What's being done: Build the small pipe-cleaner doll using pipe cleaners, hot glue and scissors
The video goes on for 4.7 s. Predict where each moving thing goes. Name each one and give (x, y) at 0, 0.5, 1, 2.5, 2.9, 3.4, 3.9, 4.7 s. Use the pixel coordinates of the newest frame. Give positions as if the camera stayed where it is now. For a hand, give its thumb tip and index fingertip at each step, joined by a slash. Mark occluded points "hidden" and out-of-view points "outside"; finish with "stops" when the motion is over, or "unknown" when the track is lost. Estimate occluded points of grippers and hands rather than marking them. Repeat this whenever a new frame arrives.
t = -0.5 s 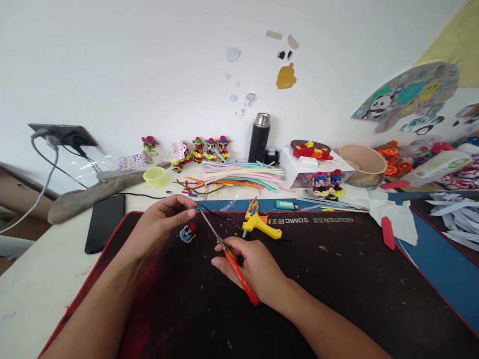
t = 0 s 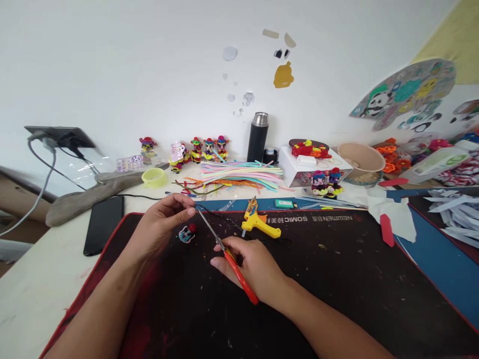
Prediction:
red and yellow handled scissors: (231, 259) (231, 260) (231, 259) (234, 250) (237, 242) (240, 258) (248, 274) (250, 285)
short blue pipe cleaner piece: (199, 207) (199, 208) (199, 208) (196, 205) (190, 205) (185, 204) (181, 202) hidden
left hand: (199, 211)/(192, 206) (200, 210)/(193, 206) (200, 210)/(193, 208) (195, 205)/(189, 199) (192, 203)/(188, 197) (187, 202)/(184, 198) (183, 201)/(181, 197) (182, 201)/(182, 196)
right hand: (212, 263)/(215, 256) (212, 264)/(215, 256) (212, 264)/(215, 256) (212, 256)/(217, 250) (213, 244)/(221, 246) (216, 272)/(230, 265) (232, 280)/(237, 262) (171, 245)/(199, 226)

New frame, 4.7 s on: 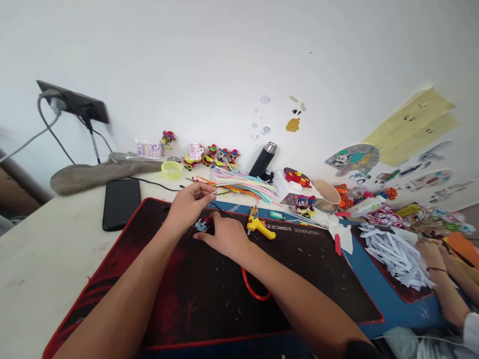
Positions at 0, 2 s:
left hand: (218, 196)/(213, 192) (229, 207)/(224, 203)
right hand: (192, 232)/(211, 220) (225, 207)/(221, 210)

